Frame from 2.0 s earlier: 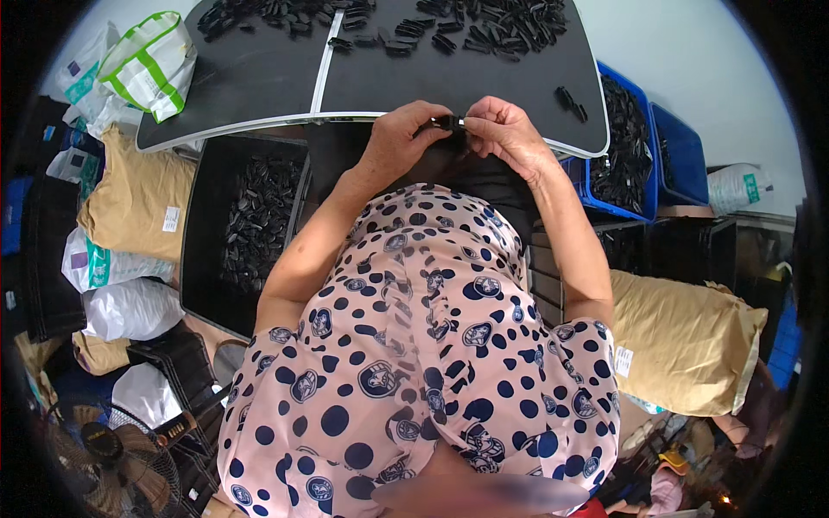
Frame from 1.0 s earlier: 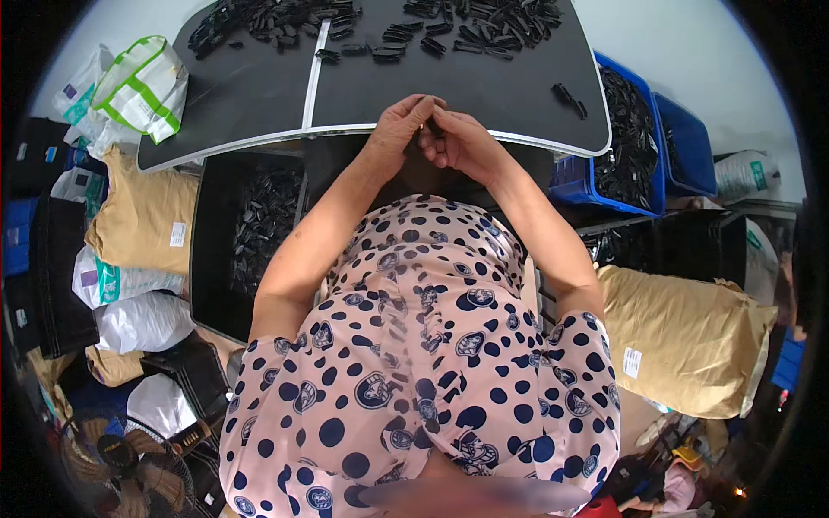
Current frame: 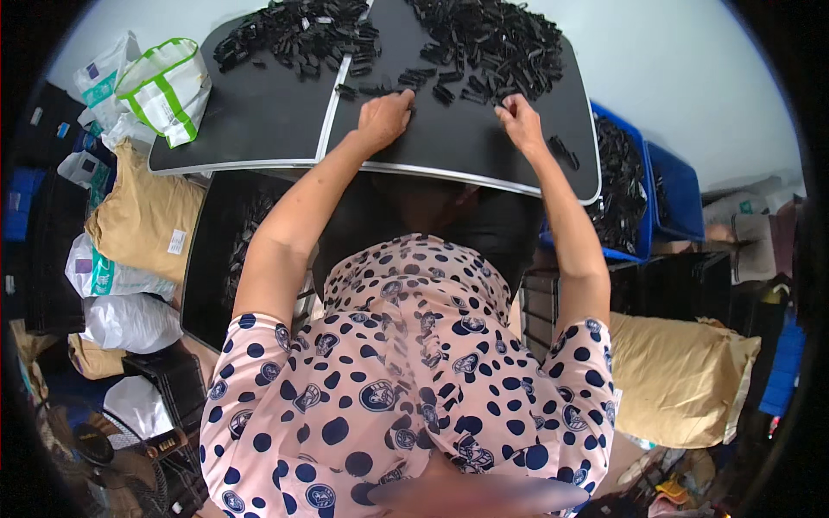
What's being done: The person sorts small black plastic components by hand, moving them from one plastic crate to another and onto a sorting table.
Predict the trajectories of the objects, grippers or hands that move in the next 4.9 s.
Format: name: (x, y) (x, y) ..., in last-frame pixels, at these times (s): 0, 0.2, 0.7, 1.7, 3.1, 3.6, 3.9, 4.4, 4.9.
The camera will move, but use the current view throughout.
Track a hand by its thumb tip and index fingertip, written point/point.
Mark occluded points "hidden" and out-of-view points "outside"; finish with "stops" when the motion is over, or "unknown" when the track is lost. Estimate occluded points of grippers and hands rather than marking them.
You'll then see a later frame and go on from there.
black plastic cover: (407, 93) (418, 120) (443, 149) (440, 171) (447, 194) (413, 203) (265, 202) hidden hidden
black plastic clip: (503, 101) (466, 120) (460, 146) (457, 168) hidden hidden hidden hidden hidden
black plastic cover: (346, 91) (346, 91) (346, 91) (346, 91) (346, 91) (346, 91) (346, 91) (349, 88) (369, 97)
black plastic clip: hidden hidden hidden hidden hidden hidden hidden (481, 92) (466, 112)
left hand: (406, 110)/(406, 102) (416, 120)/(423, 108) (438, 156)/(450, 136) (441, 179)/(445, 162) (446, 204)/(453, 190) (418, 208)/(433, 199) (270, 205)/(261, 200) (339, 97)/(344, 81) (379, 103)/(380, 93)
right hand: (499, 108)/(507, 105) (474, 123)/(472, 114) (469, 145)/(467, 138) (466, 164)/(462, 159) (458, 191)/(446, 195) (427, 208)/(406, 204) (438, 167)/(436, 158) (489, 97)/(487, 88) (471, 114)/(470, 112)

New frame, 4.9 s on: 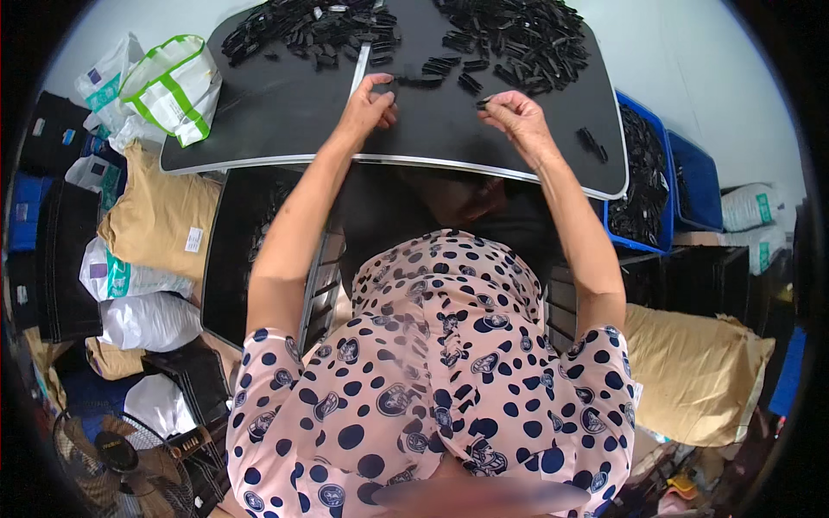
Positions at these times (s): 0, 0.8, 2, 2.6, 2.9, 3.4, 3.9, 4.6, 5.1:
black plastic cover: (383, 88) (480, 153) (459, 154) (433, 123) hidden hidden hidden hidden hidden
black plastic clip: (484, 102) (490, 149) hidden hidden hidden hidden hidden hidden hidden
black plastic cover: hidden (389, 81) (389, 81) (389, 81) (389, 81) (392, 88) (454, 132) (456, 154) (463, 181)
black plastic clip: hidden hidden hidden hidden (529, 82) (522, 101) (487, 125) (474, 148) hidden
left hand: (393, 95)/(394, 84) (471, 157)/(476, 137) (446, 142)/(463, 147) (442, 133)/(440, 118) (407, 117)/(410, 113) (389, 91)/(383, 85) (453, 143)/(452, 126) (459, 160)/(460, 142) (463, 185)/(464, 169)
right hand: (490, 104)/(489, 103) (498, 148)/(502, 139) (468, 145)/(445, 161) (539, 88)/(535, 79) (526, 93)/(527, 75) (517, 105)/(517, 93) (500, 124)/(500, 119) (487, 145)/(488, 139) (479, 174)/(479, 176)

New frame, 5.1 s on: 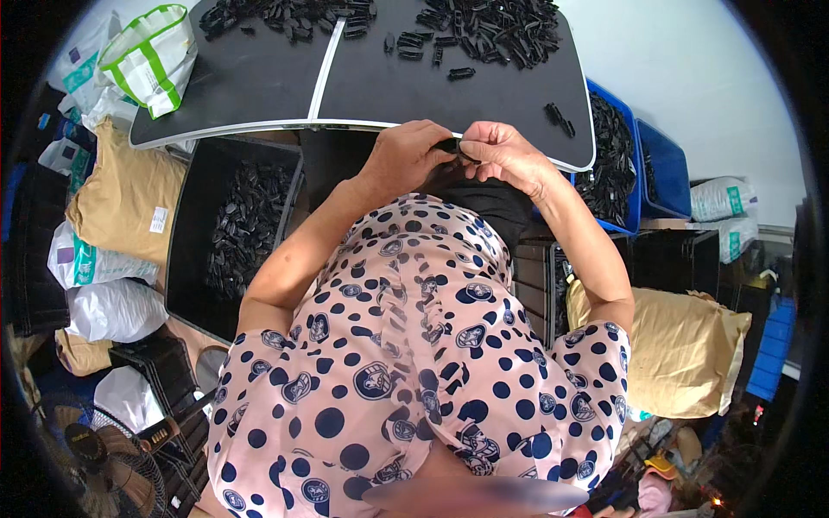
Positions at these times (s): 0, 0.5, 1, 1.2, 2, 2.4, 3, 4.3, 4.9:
black plastic cover: (449, 145) (403, 122) hidden hidden hidden hidden hidden hidden hidden
black plastic cover: (411, 54) (411, 54) (411, 54) (411, 54) (445, 109) (448, 115) (448, 124) hidden hidden
black plastic clip: (461, 74) (461, 74) (461, 74) (465, 71) (492, 102) (468, 108) (472, 116) hidden hidden
black plastic cover: (437, 57) (437, 57) (437, 57) (437, 57) (437, 57) (437, 57) (437, 57) (437, 57) (453, 70)
left hand: (445, 154)/(448, 138) (405, 131)/(415, 118) (289, 127)/(278, 110) (388, 76)/(391, 63) (441, 120)/(445, 104) (443, 124)/(448, 105) (443, 135)/(448, 117) (436, 67)/(437, 72) (451, 77)/(445, 74)
right hand: (463, 144)/(462, 147) (414, 128)/(393, 147) (479, 79)/(472, 61) (475, 77)/(456, 59) (478, 106)/(477, 98) (469, 111)/(469, 104) (469, 124)/(471, 116) (484, 90)/(486, 83) (498, 68)/(499, 63)

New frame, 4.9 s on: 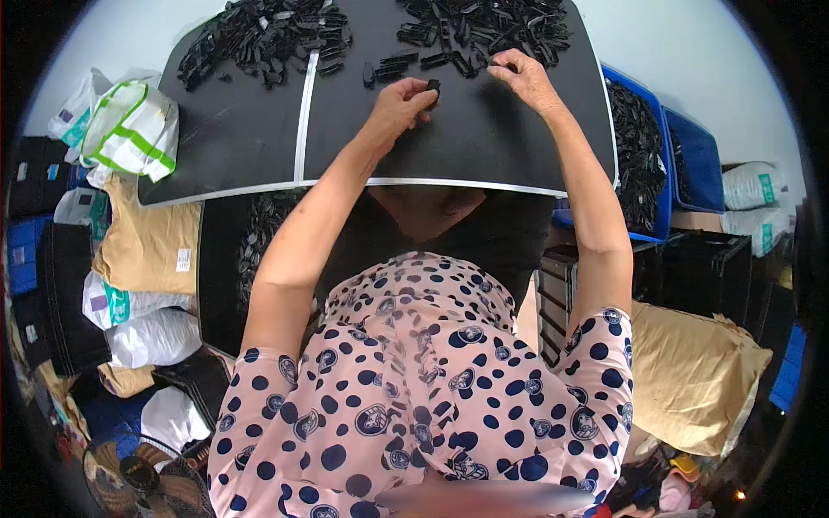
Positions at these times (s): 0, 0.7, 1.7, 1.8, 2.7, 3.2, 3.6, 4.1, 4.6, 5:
black plastic cover: (433, 89) (398, 159) (365, 182) (361, 183) hidden hidden hidden hidden hidden hidden
black plastic clip: (494, 65) (418, 155) hidden hidden hidden hidden hidden hidden hidden hidden
black plastic cover: (368, 75) (368, 75) (368, 75) (368, 75) (368, 75) (385, 108) (394, 111) (399, 126) (398, 137) (407, 145)
black plastic clip: hidden hidden hidden hidden (439, 59) (443, 108) (424, 118) (418, 126) (416, 140) hidden
left hand: (432, 97)/(427, 92) (399, 169)/(399, 147) (370, 171)/(379, 164) (364, 172)/(373, 162) (356, 89)/(350, 81) (384, 107)/(384, 96) (403, 125)/(408, 104) (405, 142)/(412, 126) (406, 151)/(407, 132) (413, 159)/(412, 142)
right hand: (488, 72)/(488, 64) (430, 152)/(421, 147) (385, 173)/(368, 195) (377, 172)/(362, 192) (452, 70)/(435, 57) (450, 105)/(449, 101) (434, 112)/(435, 104) (429, 119)/(427, 113) (423, 134)/(423, 132) (426, 145)/(429, 146)

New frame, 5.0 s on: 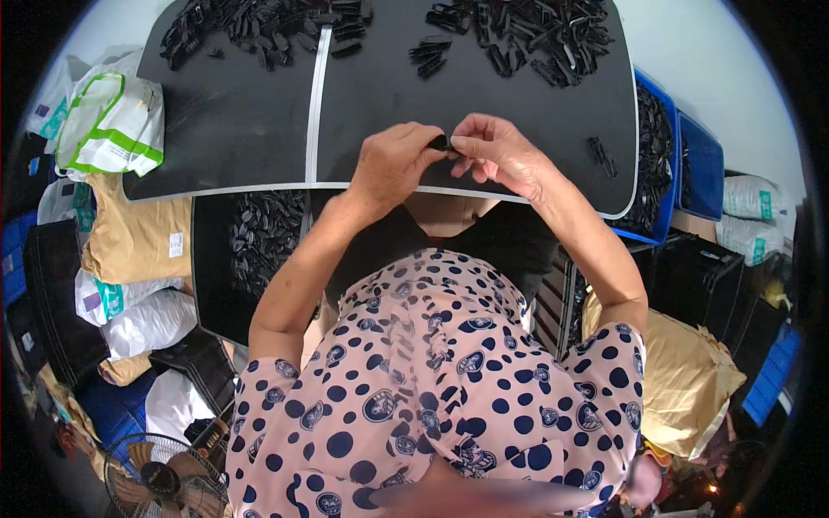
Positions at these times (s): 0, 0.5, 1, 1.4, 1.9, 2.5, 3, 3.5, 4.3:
black plastic cover: (438, 142) (455, 116) hidden hidden hidden hidden hidden hidden hidden
black plastic cover: (431, 67) (431, 67) (436, 60) (433, 89) (424, 101) (435, 122) (437, 148) (454, 134) hidden
black plastic clip: hidden hidden (483, 47) (473, 71) (458, 105) (453, 124) hidden hidden hidden
black plastic cover: hidden hidden hidden (425, 56) (425, 56) (425, 56) (425, 56) (425, 56) (440, 41)
left hand: (438, 153)/(439, 135) (449, 119)/(461, 118) (430, 69)/(432, 53) (438, 96)/(439, 77) (430, 116)/(423, 94) (436, 134)/(436, 116) (432, 155)/(433, 139) (444, 130)/(451, 121) (434, 62)/(429, 50)
right hand: (453, 139)/(454, 139) (464, 121)/(439, 139) (493, 53)/(491, 37) (490, 72)/(486, 63) (472, 107)/(471, 95) (465, 124)/(463, 116) (450, 147)/(458, 146) (468, 123)/(436, 147) (481, 38)/(490, 23)

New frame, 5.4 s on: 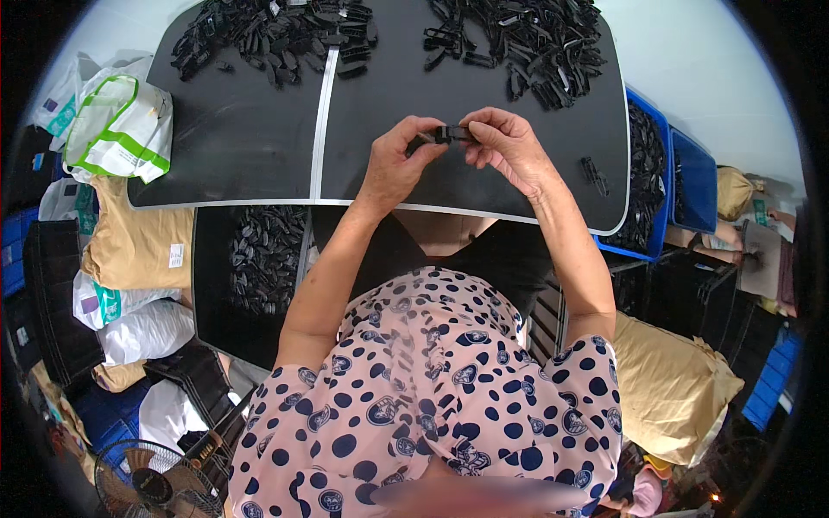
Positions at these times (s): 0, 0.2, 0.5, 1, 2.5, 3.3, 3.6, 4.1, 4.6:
black plastic cover: (442, 133) (437, 141) (430, 159) (425, 184) hidden hidden hidden hidden hidden
black plastic clip: (460, 132) (454, 140) (445, 159) hidden hidden hidden hidden hidden hidden
black plastic cover: hidden hidden hidden hidden (397, 143) (374, 129) (381, 139) (403, 192) (402, 198)
black plastic clip: hidden hidden hidden hidden (410, 103) (431, 96) (411, 117) (436, 174) (428, 202)
left hand: (440, 146)/(440, 128) (436, 153)/(437, 136) (429, 166)/(430, 150) (424, 192)/(423, 177) (372, 139)/(368, 125) (381, 134)/(372, 126) (376, 137)/(374, 119) (414, 209)/(423, 162) (409, 208)/(402, 183)
right hand: (475, 124)/(463, 123) (471, 131)/(459, 131) (453, 153)/(454, 160) (435, 178)/(439, 194) (427, 106)/(417, 91) (432, 95)/(419, 78) (428, 119)/(431, 110) (437, 187)/(429, 167) (440, 209)/(431, 196)

